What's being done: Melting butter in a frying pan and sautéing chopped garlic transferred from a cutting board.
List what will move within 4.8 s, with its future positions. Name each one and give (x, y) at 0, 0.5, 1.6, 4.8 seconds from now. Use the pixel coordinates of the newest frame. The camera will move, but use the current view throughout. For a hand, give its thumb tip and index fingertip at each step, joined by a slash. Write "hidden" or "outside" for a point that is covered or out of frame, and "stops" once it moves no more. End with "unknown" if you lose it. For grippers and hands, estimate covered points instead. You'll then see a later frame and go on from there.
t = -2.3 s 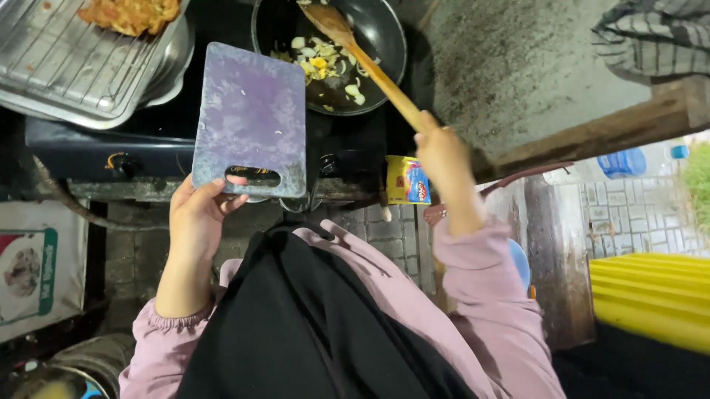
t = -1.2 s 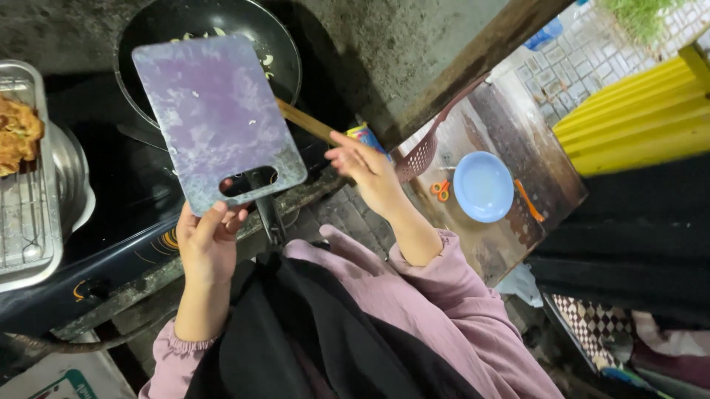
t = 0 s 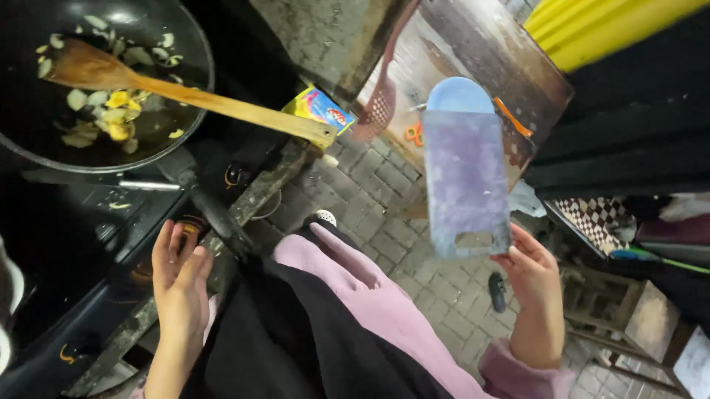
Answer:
purple plastic cutting board: (467, 181) (478, 128) (475, 117) (475, 117)
left hand: (198, 252)/(168, 224) (208, 258)/(181, 235) (245, 274)/(218, 267) (436, 285)/(423, 274)
right hand: (512, 249)/(508, 225) (475, 180)/(483, 167) (465, 169)/(465, 171) unknown

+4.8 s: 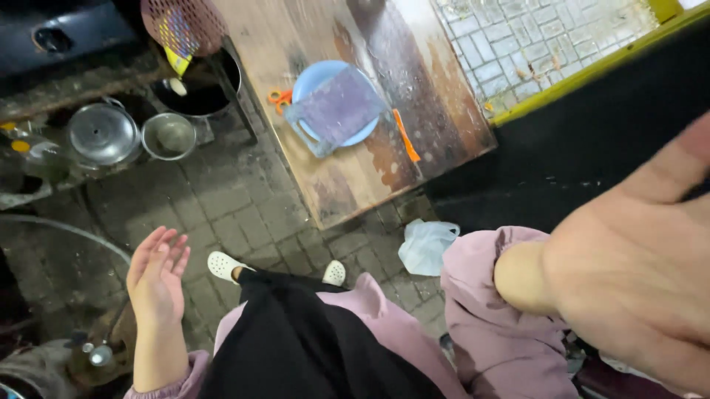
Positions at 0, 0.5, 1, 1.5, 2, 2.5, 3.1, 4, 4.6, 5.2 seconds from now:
left hand: (165, 244)/(163, 228) (19, 208)/(25, 192) outside outside (3, 59)/(17, 61) (21, 65)/(32, 65) (10, 51)/(18, 53) (3, 48)/(13, 52) (20, 58)/(31, 61) (14, 57)/(25, 59)

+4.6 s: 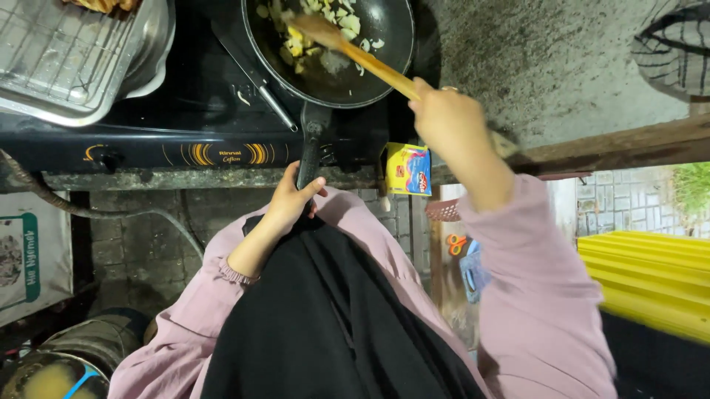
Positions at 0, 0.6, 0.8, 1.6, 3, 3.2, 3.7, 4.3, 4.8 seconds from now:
wooden spatula: (394, 79) (401, 70) (399, 91) (403, 96) (405, 85) (438, 78) (509, 92) (387, 72) (415, 65)
right hand: (418, 99)/(418, 81) (418, 98)/(419, 80) (427, 115)/(424, 101) (432, 111)/(425, 92) (432, 95)/(427, 84) (455, 92)/(451, 83) (517, 103)/(507, 85) (424, 95)/(419, 78) (435, 92)/(438, 77)

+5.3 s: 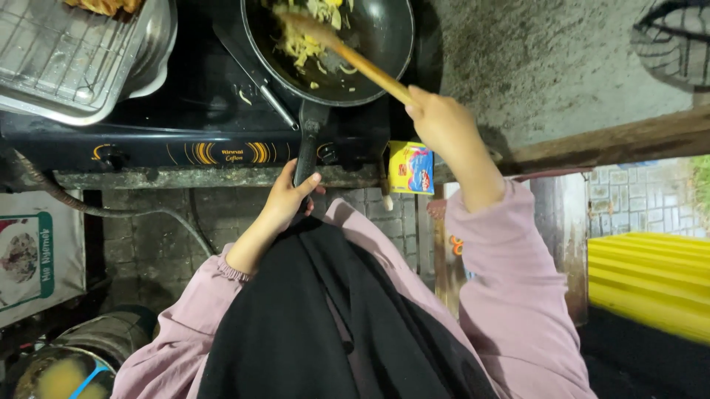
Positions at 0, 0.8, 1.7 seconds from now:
wooden spatula: (383, 79) (438, 90) (406, 59)
right hand: (410, 103)/(407, 88) (471, 113)/(466, 95) (433, 90)/(435, 76)

